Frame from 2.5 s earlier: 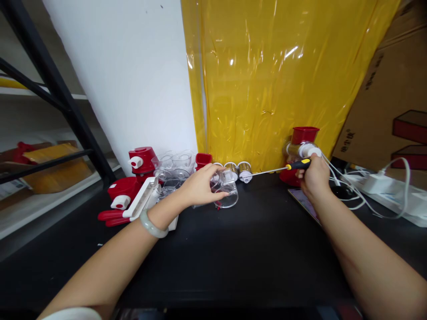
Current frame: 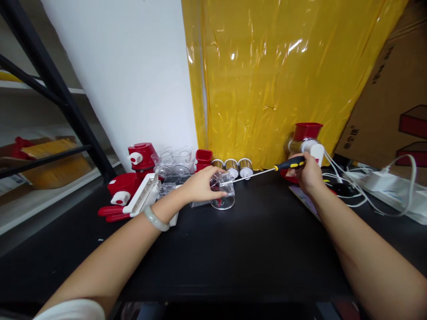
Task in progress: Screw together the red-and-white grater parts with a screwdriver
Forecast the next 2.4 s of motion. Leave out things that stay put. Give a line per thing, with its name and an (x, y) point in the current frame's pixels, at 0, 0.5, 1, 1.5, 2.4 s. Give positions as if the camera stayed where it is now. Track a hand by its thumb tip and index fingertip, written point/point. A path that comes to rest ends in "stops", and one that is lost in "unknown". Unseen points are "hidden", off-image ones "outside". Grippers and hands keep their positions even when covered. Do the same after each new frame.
left hand: (225, 195)/(226, 174) (226, 195)/(227, 175) (227, 196)/(222, 176) (225, 198)/(222, 171) (220, 199)/(213, 172)
right hand: (302, 150)/(293, 158) (297, 157)/(286, 155) (294, 161)/(283, 159) (300, 164)/(294, 164) (295, 163)/(293, 169)

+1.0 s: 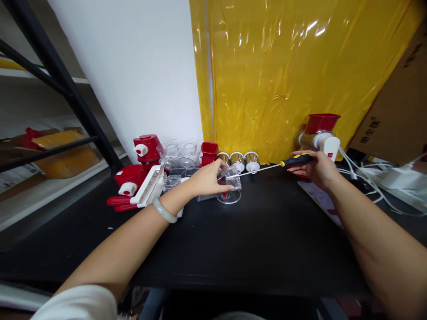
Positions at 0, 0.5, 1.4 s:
left hand: (232, 190)/(227, 169) (230, 191)/(227, 164) (225, 193)/(218, 165)
right hand: (303, 156)/(292, 153) (310, 159)/(303, 158) (306, 158)/(303, 163)

